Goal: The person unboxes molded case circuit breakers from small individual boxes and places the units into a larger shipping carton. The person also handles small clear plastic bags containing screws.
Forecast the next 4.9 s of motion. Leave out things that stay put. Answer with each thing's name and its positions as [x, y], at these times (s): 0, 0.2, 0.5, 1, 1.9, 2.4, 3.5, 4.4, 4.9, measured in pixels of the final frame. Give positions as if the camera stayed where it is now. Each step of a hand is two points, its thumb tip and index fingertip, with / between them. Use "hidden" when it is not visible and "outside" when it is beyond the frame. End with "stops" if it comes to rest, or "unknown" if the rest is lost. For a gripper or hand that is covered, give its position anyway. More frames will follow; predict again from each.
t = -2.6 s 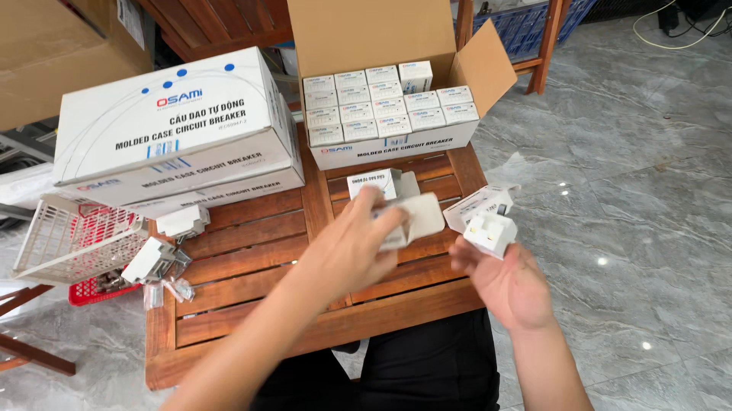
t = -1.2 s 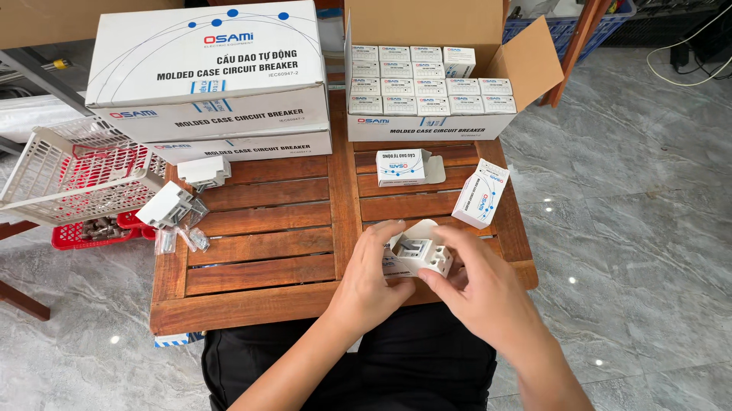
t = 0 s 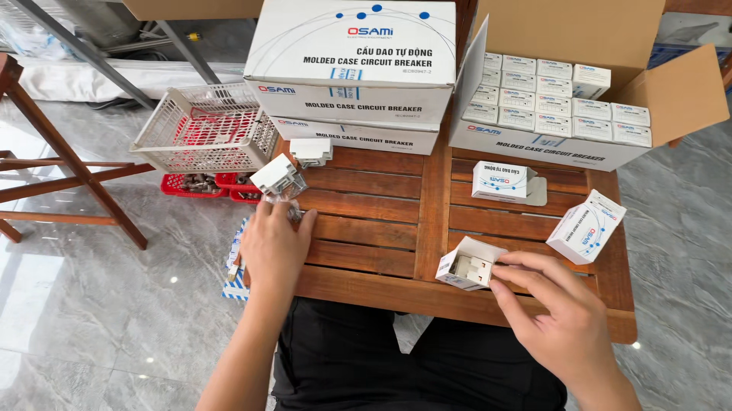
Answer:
small white OSAMI box: [467, 265] [467, 265] [467, 265] [471, 266] [462, 272] [468, 270] [656, 77] [629, 81] [626, 84]
small clear bag of screws: [292, 211] [296, 207] [435, 310] [467, 267] hidden hidden hidden hidden hidden
left hand: [312, 214]/[290, 210] [304, 215]/[300, 220] [431, 305]/[441, 305] [450, 273]/[455, 259] [458, 292]/[454, 261] [454, 286]/[461, 275] [413, 276]/[417, 263] [410, 272]/[411, 266] [313, 205]/[316, 197]
right hand: [498, 279]/[493, 271] [497, 286]/[491, 279] [446, 324]/[435, 306] [482, 274]/[476, 268] [474, 286]/[477, 249] [474, 288]/[463, 273] [670, 79]/[663, 50] [636, 89]/[623, 71] [614, 97]/[613, 89]

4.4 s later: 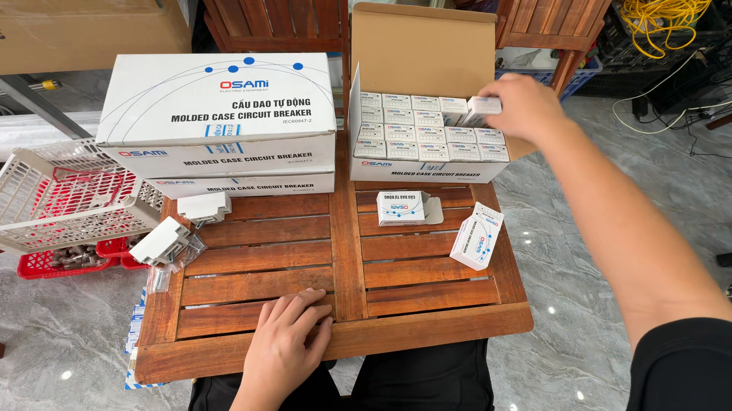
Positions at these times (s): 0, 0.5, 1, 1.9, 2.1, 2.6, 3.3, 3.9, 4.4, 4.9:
white circuit breaker: [161, 243] [161, 243] [198, 258] [365, 287] [371, 307] [373, 308] [380, 311] [375, 299] stops
left hand: [328, 319]/[328, 312] [209, 272]/[210, 264] [203, 271]/[189, 246] [359, 309]/[351, 273] [350, 307]/[353, 277] [369, 354]/[358, 272] [330, 315]/[347, 280] [363, 322]/[367, 288] [379, 340]/[372, 278] [373, 331]/[350, 255]
right hand: [489, 116]/[478, 102] [471, 128]/[469, 121] [411, 267]/[404, 260] [369, 317]/[366, 270] [364, 331]/[371, 285] [382, 330]/[378, 272] [377, 357]/[385, 277] [380, 331]/[381, 275] [396, 313]/[383, 254] [369, 321]/[374, 265]

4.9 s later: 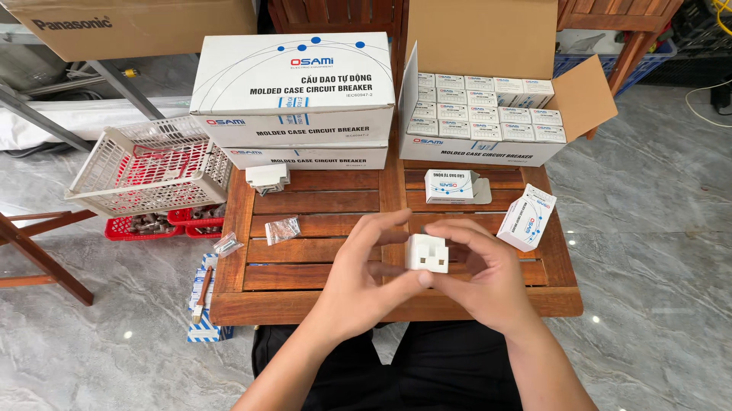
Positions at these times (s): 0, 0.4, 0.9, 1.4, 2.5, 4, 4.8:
small white OSAMI box: [450, 185] [450, 185] [450, 185] [450, 185] [450, 185] [450, 185] [466, 180]
white circuit breaker: [427, 253] [420, 251] [416, 243] [425, 239] [428, 254] [429, 264] [539, 219]
left hand: [430, 279]/[408, 213] [434, 284]/[413, 218] [424, 263]/[413, 216] [404, 264]/[412, 224] [416, 276]/[429, 236] [411, 239]/[447, 243] [454, 210]/[469, 187]
right hand: [421, 278]/[428, 227] [447, 254]/[428, 214] [410, 280]/[416, 225] [424, 267]/[435, 212] [417, 283]/[424, 230] [419, 291]/[438, 223] [547, 239]/[552, 205]

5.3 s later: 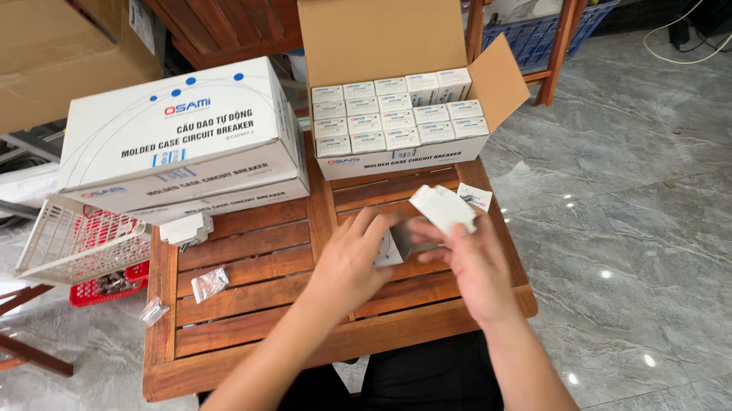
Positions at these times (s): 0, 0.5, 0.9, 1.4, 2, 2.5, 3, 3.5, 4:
small white OSAMI box: [387, 245] [355, 277] [348, 271] [314, 290] [305, 298] stops
white circuit breaker: [444, 211] [374, 269] [351, 276] [317, 291] [307, 299] stops
small clear bag of screws: [209, 283] [209, 283] [209, 283] [209, 283] [220, 285] [273, 362] [303, 363] [312, 341] [316, 338]
left hand: [382, 270]/[395, 223] [352, 299]/[354, 248] [352, 292]/[337, 251] [268, 317]/[263, 268] [211, 288]/[220, 280] [271, 359]/[246, 348] [313, 381]/[315, 349] [314, 356]/[323, 322] [312, 347]/[317, 319]
right hand: [456, 227]/[445, 208] [376, 286]/[385, 253] [359, 288]/[349, 264] [334, 302]/[314, 297] [313, 352]/[305, 351] [292, 356]/[292, 307] [319, 360]/[313, 359] [328, 345]/[324, 341] [329, 343]/[323, 340]

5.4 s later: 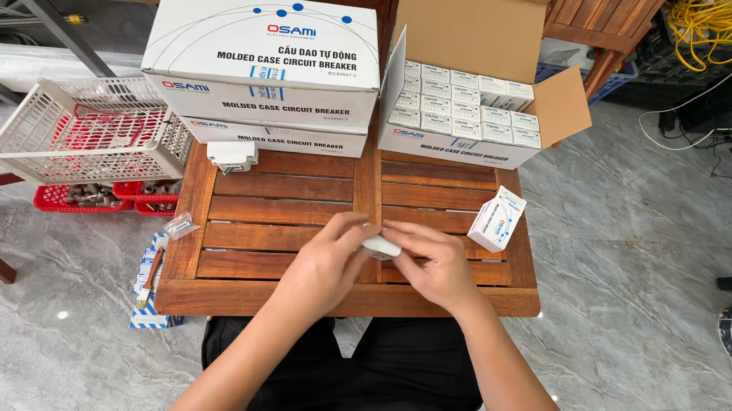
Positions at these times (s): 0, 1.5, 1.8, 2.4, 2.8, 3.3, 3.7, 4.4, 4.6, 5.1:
small white OSAMI box: [381, 247] [381, 245] [379, 244] [384, 241] [530, 86] [508, 85] [496, 100] stops
small clear bag of screws: [180, 226] [180, 226] [180, 226] [180, 226] [180, 226] [174, 225] [207, 232] [267, 245] stops
white circuit breaker: [232, 155] [232, 155] [232, 155] [232, 155] [232, 155] [232, 155] [232, 155] [240, 161] [253, 170] [374, 251]
left hand: [366, 251]/[379, 234] [355, 250]/[374, 235] [360, 247]/[372, 234] [361, 247]/[367, 236] [298, 245]/[302, 233] [188, 227]/[162, 198] [220, 239]/[223, 237] [229, 185]/[224, 151] [245, 186]/[236, 172] [363, 223]/[368, 199]
right hand: [391, 247]/[379, 232] [389, 254]/[375, 235] [389, 251]/[377, 233] [387, 253]/[380, 225] [537, 98]/[534, 65] [517, 92]/[508, 71] [525, 120]/[513, 110] [438, 283]/[433, 266] [393, 293]/[385, 279] [376, 262]/[362, 234]

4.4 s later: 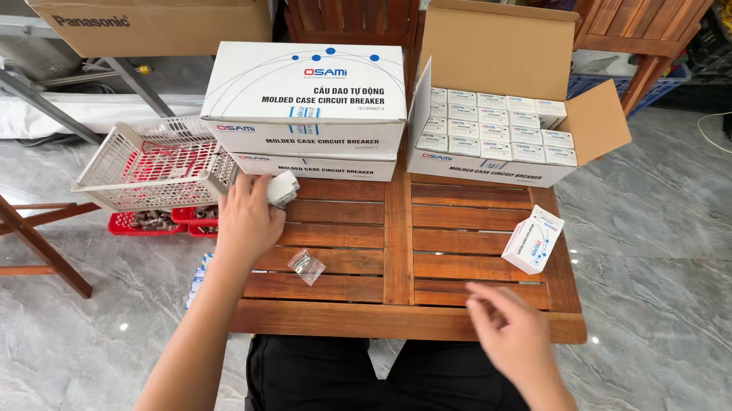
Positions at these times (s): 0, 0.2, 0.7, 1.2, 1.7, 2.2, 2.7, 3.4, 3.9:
white circuit breaker: [281, 188] [293, 196] [406, 273] [423, 270] [434, 265] [430, 266] [437, 263] [426, 264] [416, 272]
left hand: [272, 210]/[267, 180] [286, 211]/[278, 198] [395, 247]/[399, 224] [427, 284]/[422, 246] [431, 285]/[425, 238] [439, 295]/[422, 231] [435, 283]/[431, 242] [427, 275]/[412, 223] [434, 276]/[418, 233]
right hand: [472, 306]/[466, 288] [426, 315]/[418, 301] [408, 284]/[394, 256] [418, 299]/[423, 254] [430, 293]/[435, 237] [459, 272]/[445, 235] [427, 296]/[435, 242] [425, 308]/[433, 221] [417, 282]/[419, 245]

